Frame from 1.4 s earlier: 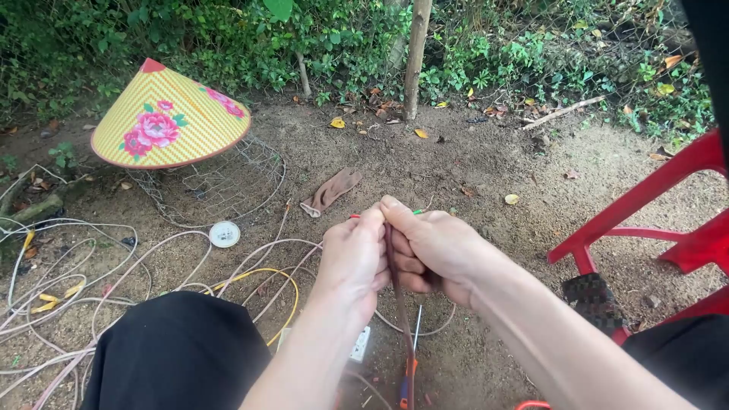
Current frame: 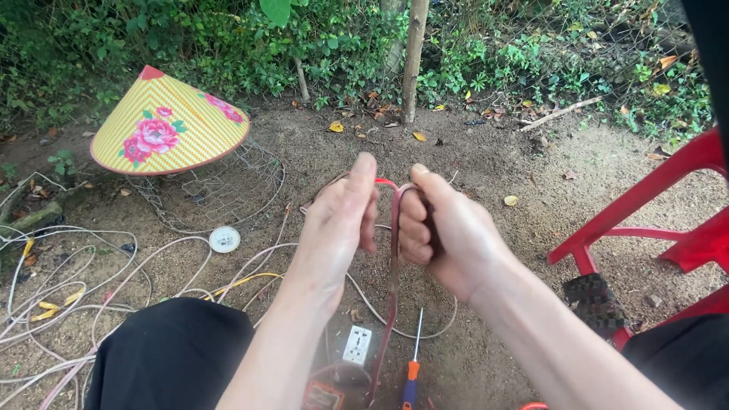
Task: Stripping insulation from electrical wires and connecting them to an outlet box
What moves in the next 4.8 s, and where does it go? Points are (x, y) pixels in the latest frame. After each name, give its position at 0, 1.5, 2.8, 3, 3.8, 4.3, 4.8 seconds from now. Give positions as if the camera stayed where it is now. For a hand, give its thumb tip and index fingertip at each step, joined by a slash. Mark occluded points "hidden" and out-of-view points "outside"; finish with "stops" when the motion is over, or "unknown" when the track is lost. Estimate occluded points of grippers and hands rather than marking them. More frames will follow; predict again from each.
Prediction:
pink cable with red and green wire ends: (394, 245) (415, 212) (410, 233) (410, 237) (412, 233) (399, 250) (413, 253)
left hand: (363, 154)/(376, 202) (411, 206)/(414, 204) (408, 203)/(413, 197) (411, 206)/(416, 195) (414, 188)/(412, 230) (385, 208)/(394, 218) (392, 208)/(406, 211)
right hand: (419, 164)/(423, 214) (428, 209)/(436, 219) (432, 207)/(431, 202) (432, 213)/(434, 207) (421, 217)/(424, 222) (407, 216)/(408, 219) (426, 207)/(424, 207)

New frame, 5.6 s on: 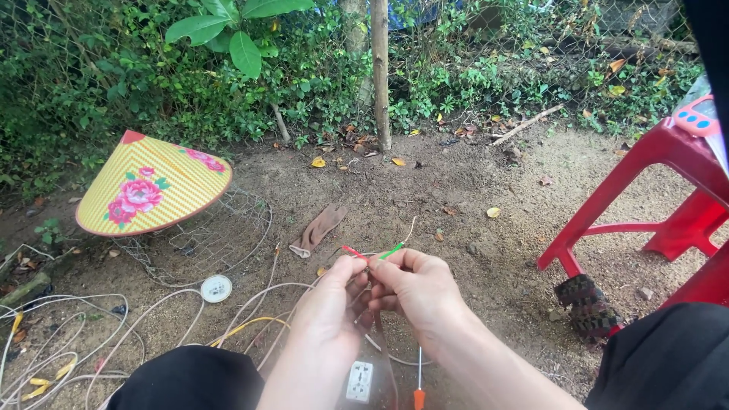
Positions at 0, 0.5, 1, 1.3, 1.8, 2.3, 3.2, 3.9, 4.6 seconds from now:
pink cable with red and green wire ends: (376, 305) (384, 308) (386, 314) (382, 310) (376, 307) (383, 280) (369, 251) (367, 261) (394, 277)
left hand: (353, 260)/(358, 270) (357, 265)/(359, 279) (354, 269)/(356, 283) (352, 270)/(360, 289) (347, 258)/(361, 261) (331, 258)/(331, 264) (365, 237)/(366, 238) (362, 226)/(365, 216) (394, 233)/(396, 224)
right hand: (376, 264)/(372, 269) (377, 267)/(370, 267) (375, 268)/(371, 274) (378, 262)/(375, 266) (382, 253)/(370, 254) (391, 250)/(387, 254) (384, 241)/(387, 243) (381, 240)/(387, 239) (411, 245)/(416, 242)

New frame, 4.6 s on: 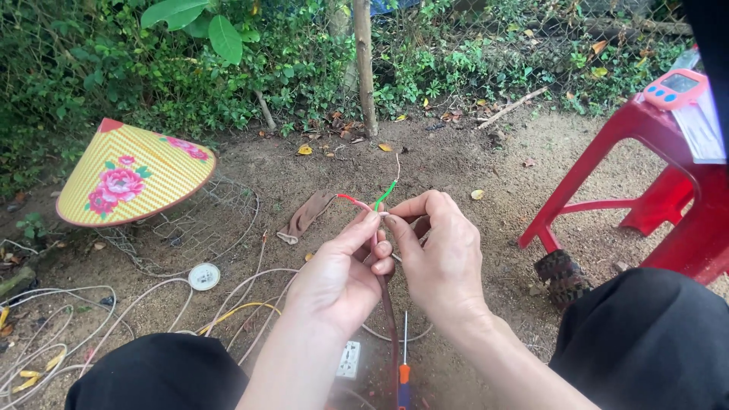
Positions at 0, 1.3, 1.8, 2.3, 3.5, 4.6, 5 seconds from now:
pink cable with red and green wire ends: (376, 256) (335, 326) (305, 340) (319, 332) (252, 339) (284, 400) (263, 405)
left hand: (375, 213)/(378, 205) (330, 271)/(335, 255) (275, 279)/(303, 277) (301, 276)/(311, 276) (232, 291)/(244, 290) (283, 364)/(288, 364) (253, 364)/(255, 361)
right hand: (391, 224)/(396, 221) (341, 283)/(325, 266) (319, 313)/(291, 298) (340, 292)/(346, 276) (440, 313)/(440, 313) (582, 350)/(550, 355) (661, 289)/(641, 281)

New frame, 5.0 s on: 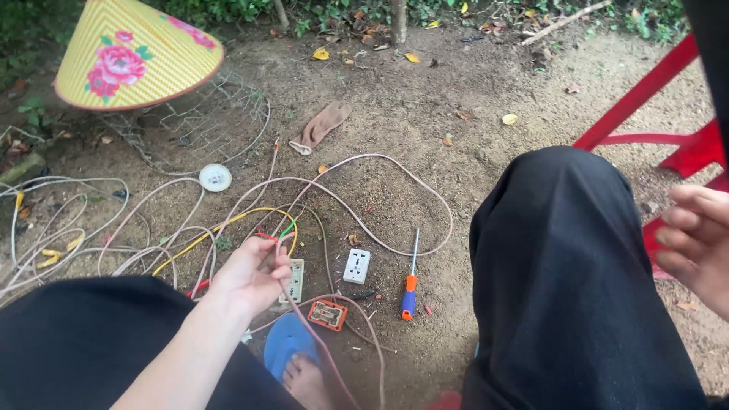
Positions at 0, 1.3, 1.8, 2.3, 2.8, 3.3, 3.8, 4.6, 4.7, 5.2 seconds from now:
pink cable with red and green wire ends: (280, 279) (307, 269) (307, 264) (301, 255) (289, 243) (301, 237) (316, 245) (304, 259) (302, 262) (311, 266)
scissors with yellow and orange handles: hidden hidden hidden hidden (435, 225) (371, 291) (382, 286) (397, 286) (397, 289) (396, 295)
left hand: (271, 243)/(272, 242) (300, 237)/(306, 239) (298, 226)/(306, 226) (292, 220)/(301, 220) (269, 205)/(287, 198) (287, 213)/(288, 199) (305, 219)/(303, 207) (312, 236)/(313, 227) (314, 239)/(314, 230) (325, 239)/(327, 232)
right hand: (697, 198)/(677, 192) (547, 219)/(529, 223) unknown

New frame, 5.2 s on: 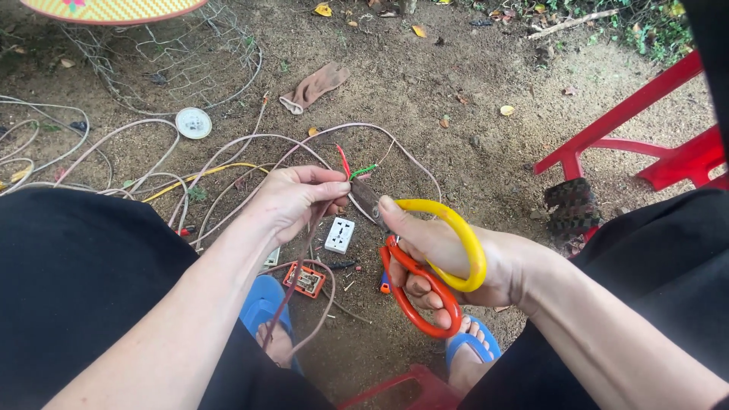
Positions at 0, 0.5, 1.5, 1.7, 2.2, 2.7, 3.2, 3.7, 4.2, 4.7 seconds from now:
pink cable with red and green wire ends: (321, 214) (328, 220) (353, 176) (352, 168) (346, 176) (342, 179) (351, 183) (358, 189) (351, 175) (347, 170)
scissors with yellow and orange handles: (415, 246) (401, 250) (400, 251) (396, 250) (386, 241) (382, 239) (388, 236) (394, 235) (390, 226) (381, 228)
left hand: (340, 188)/(342, 182) (344, 188)/(338, 182) (338, 134)/(342, 140) (341, 140)/(339, 142) (323, 163)/(325, 157) (321, 161)/(329, 157) (326, 169)/(329, 160) (331, 162)/(328, 155) (321, 158)/(323, 147) (320, 160)/(320, 147)
right hand: (386, 200)/(406, 283) (381, 210)/(387, 283) (394, 202)/(384, 293) (386, 207)/(384, 295) (379, 207)/(383, 292) (375, 212)/(390, 295) (386, 212)/(418, 291) (389, 209)/(415, 280) (379, 198)/(406, 278) (369, 196)/(396, 275)

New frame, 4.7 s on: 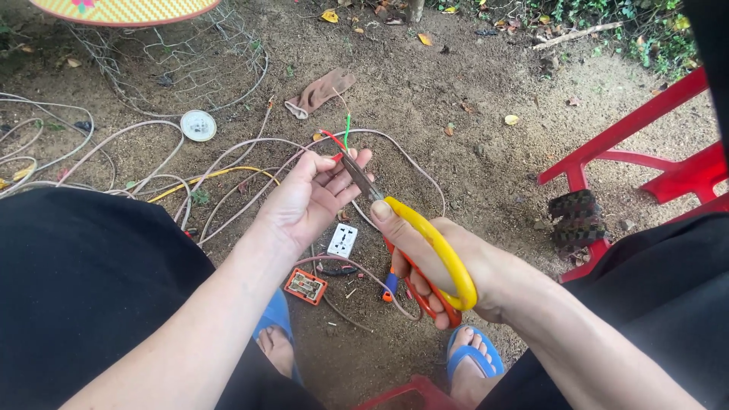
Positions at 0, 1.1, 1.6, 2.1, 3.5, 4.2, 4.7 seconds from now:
pink cable with red and green wire ends: (355, 177) (334, 198) (323, 200) (330, 214) (401, 210) (389, 212) (398, 219)
scissors with yellow and orange handles: (406, 237) (472, 251) (503, 344) (479, 332) stops
left hand: (330, 166)/(330, 154) (316, 148)/(330, 150) (309, 148)/(321, 153) (332, 171)/(331, 180) (348, 131)/(346, 147) (309, 79)/(321, 104) (347, 103)/(349, 119)
right hand: (381, 203)/(407, 283) (474, 252)/(464, 256) (520, 315)/(517, 322) (456, 218)/(452, 221) (369, 158)/(376, 164) (357, 145)/(352, 154) (356, 152)/(349, 169)

